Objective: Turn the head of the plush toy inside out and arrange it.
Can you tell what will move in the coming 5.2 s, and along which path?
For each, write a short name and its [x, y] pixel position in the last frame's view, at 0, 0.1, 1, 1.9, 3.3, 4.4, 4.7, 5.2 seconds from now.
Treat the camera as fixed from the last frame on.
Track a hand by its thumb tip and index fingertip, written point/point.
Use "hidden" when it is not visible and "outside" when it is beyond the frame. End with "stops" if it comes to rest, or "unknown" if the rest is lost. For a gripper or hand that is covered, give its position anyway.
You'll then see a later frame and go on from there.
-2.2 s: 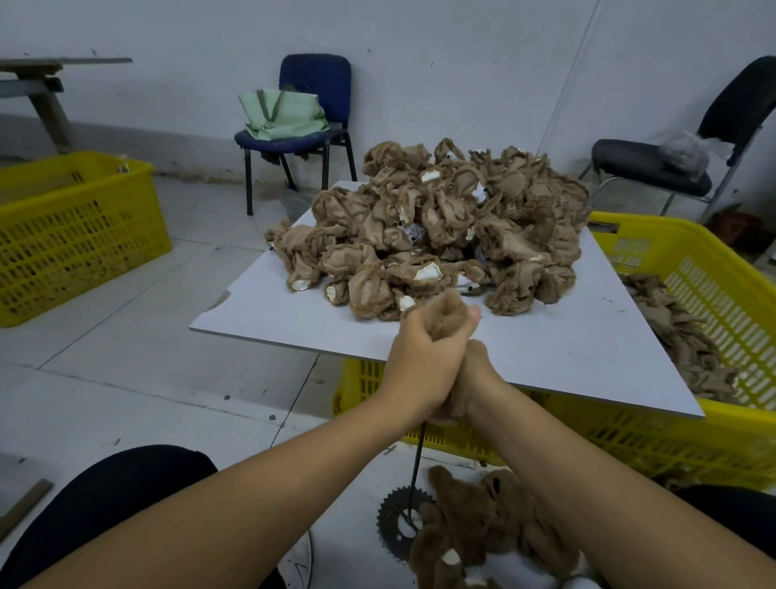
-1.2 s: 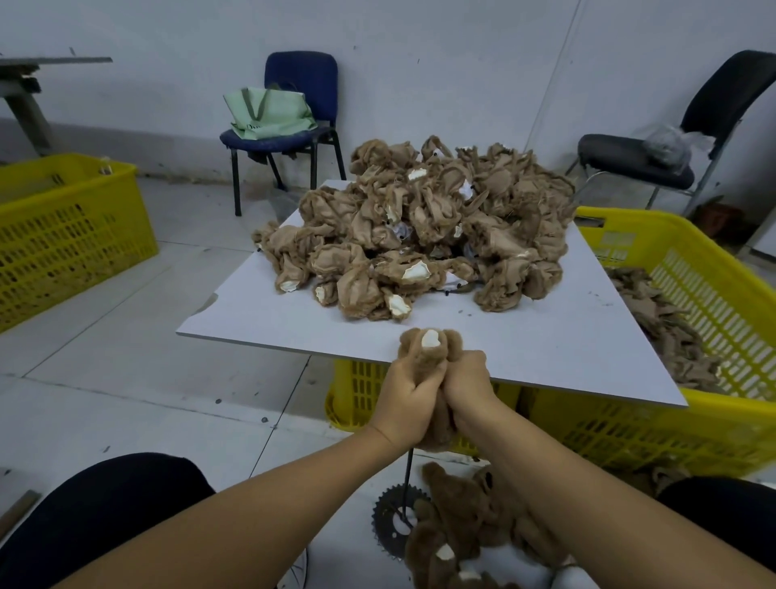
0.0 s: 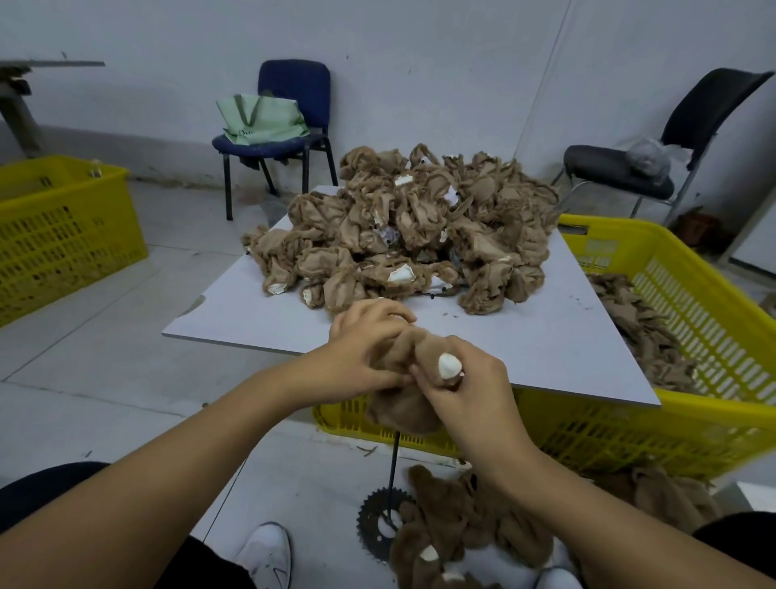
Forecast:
brown plush toy skin: [410, 376] [409, 371] [422, 363] [423, 374] [419, 364] [420, 368] [413, 379] [403, 350]
left hand: [415, 377]/[425, 343] [412, 362]/[408, 338] [389, 316]/[401, 320] [427, 321]/[416, 342] [395, 356]/[430, 331] [394, 361]/[440, 317] [398, 380]/[410, 373] [412, 348]/[421, 344]
right hand: [409, 362]/[421, 365] [421, 355]/[427, 368] [445, 364]/[456, 368] [438, 339]/[428, 306] [413, 364]/[419, 367] [404, 373]/[402, 362] [410, 394]/[409, 392] [413, 358]/[409, 321]

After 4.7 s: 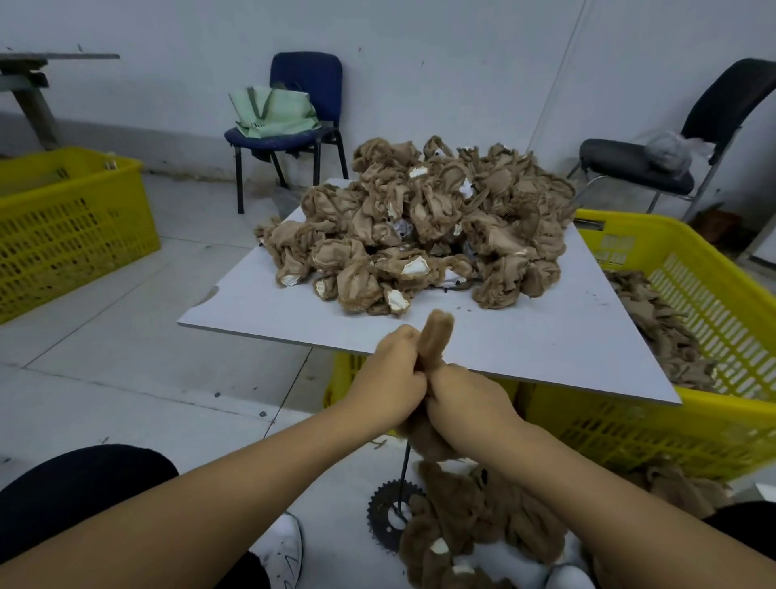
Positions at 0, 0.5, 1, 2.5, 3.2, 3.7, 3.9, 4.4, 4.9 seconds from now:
brown plush toy skin: [429, 370] [422, 340] [435, 357] [439, 372] [448, 379] [452, 396] [447, 388] [449, 399] [450, 407]
left hand: [414, 371]/[426, 365] [432, 339]/[441, 334] [423, 336]/[411, 339] [424, 359]/[409, 356] [438, 303]/[417, 330] [448, 335]/[437, 351] [437, 327]/[439, 330] [437, 338]/[438, 347] [459, 338]/[428, 367]
right hand: [426, 385]/[424, 384] [432, 349]/[428, 311] [426, 411]/[446, 389] [429, 373]/[425, 365] [440, 304]/[424, 316] [426, 336]/[427, 365] [441, 297]/[429, 329] [436, 303]/[424, 339] [428, 338]/[430, 355]

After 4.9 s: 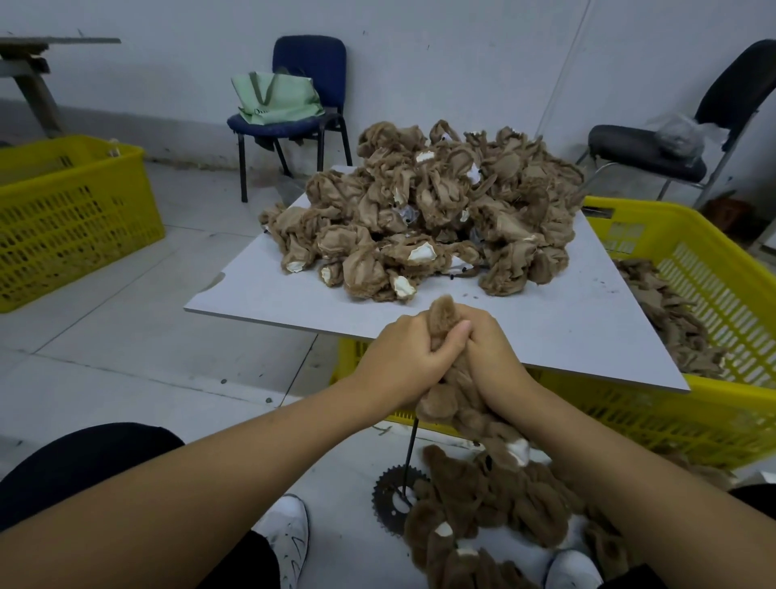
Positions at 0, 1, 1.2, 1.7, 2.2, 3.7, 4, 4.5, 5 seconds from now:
brown plush toy skin: [457, 391] [456, 387] [454, 399] [454, 388] [454, 375] [449, 397] [449, 387] [453, 398] [450, 405]
left hand: [468, 322]/[435, 352] [458, 297]/[432, 339] [455, 332]/[428, 359] [465, 301]/[441, 328] [461, 288]/[456, 308] [462, 314]/[447, 339] [454, 280]/[442, 295] [456, 286]/[458, 298] [458, 296]/[448, 324]
right hand: [436, 323]/[438, 339] [438, 299]/[432, 326] [436, 336]/[435, 354] [441, 322]/[437, 331] [444, 301]/[434, 311] [448, 326]/[442, 332] [441, 313]/[444, 321] [444, 319]/[449, 331] [438, 333]/[436, 338]

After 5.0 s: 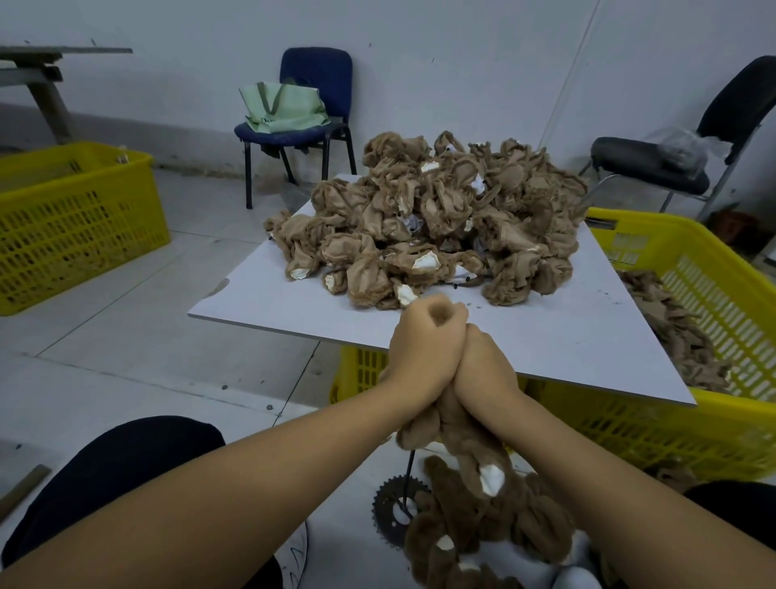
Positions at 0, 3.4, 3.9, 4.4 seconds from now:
brown plush toy skin: [453, 415] [455, 410] [444, 423] [443, 435]
left hand: [463, 305]/[452, 334] [478, 309]/[504, 320] [471, 324]/[471, 324] [468, 351]/[482, 368]
right hand: [442, 342]/[439, 348] [466, 346]/[475, 343] [447, 362]/[452, 360] [449, 382]/[454, 376]

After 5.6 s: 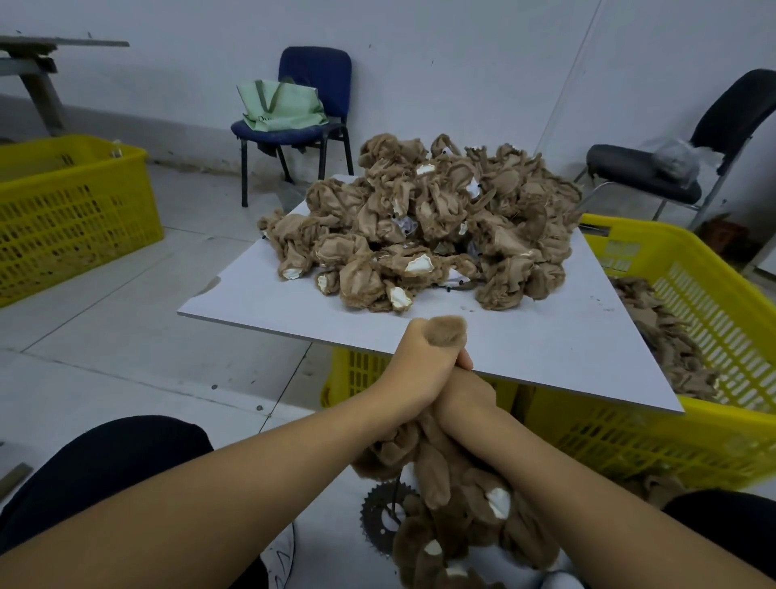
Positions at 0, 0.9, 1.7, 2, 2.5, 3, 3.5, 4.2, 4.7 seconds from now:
brown plush toy skin: [434, 444] [430, 454] [423, 417] [411, 431] [430, 452] [427, 463] [426, 381] [427, 378] [436, 365]
left hand: [456, 331]/[467, 365] [462, 326]/[477, 374] [433, 251]/[463, 325] [426, 261]/[450, 329] [465, 292]/[438, 339] [455, 304]/[427, 347] [421, 250]/[405, 311] [449, 333]/[434, 327] [416, 339]/[420, 330]
right hand: [425, 381]/[427, 382] [451, 404]/[460, 403] [418, 342]/[418, 335] [418, 362]/[419, 361] [431, 374]/[435, 388] [418, 384]/[418, 390] [431, 273]/[432, 319] [413, 343]/[416, 328] [440, 329]/[432, 312]

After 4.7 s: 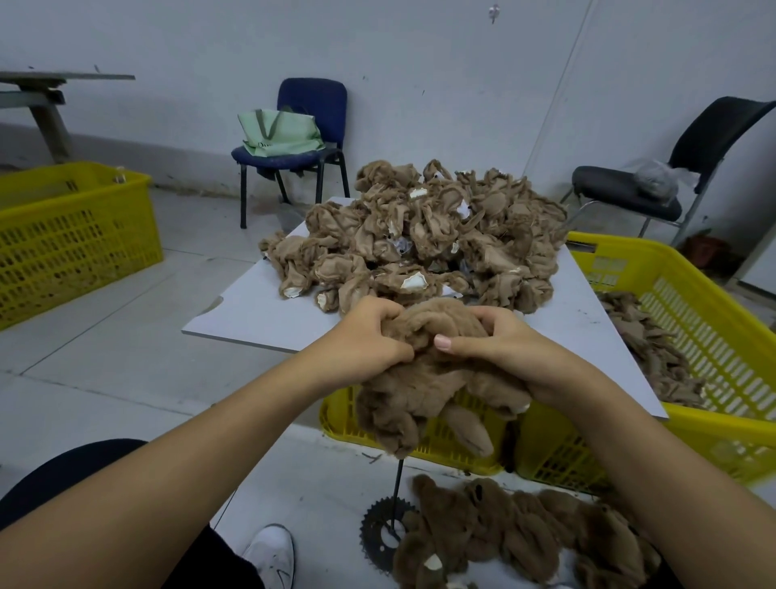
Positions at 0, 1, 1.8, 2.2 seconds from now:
left hand: [411, 351]/[415, 342] [422, 313]/[419, 319] [427, 306]/[429, 301] [430, 327]/[430, 333]
right hand: [433, 340]/[426, 325] [437, 302]/[413, 317] [455, 278]/[410, 308] [450, 313]/[414, 330]

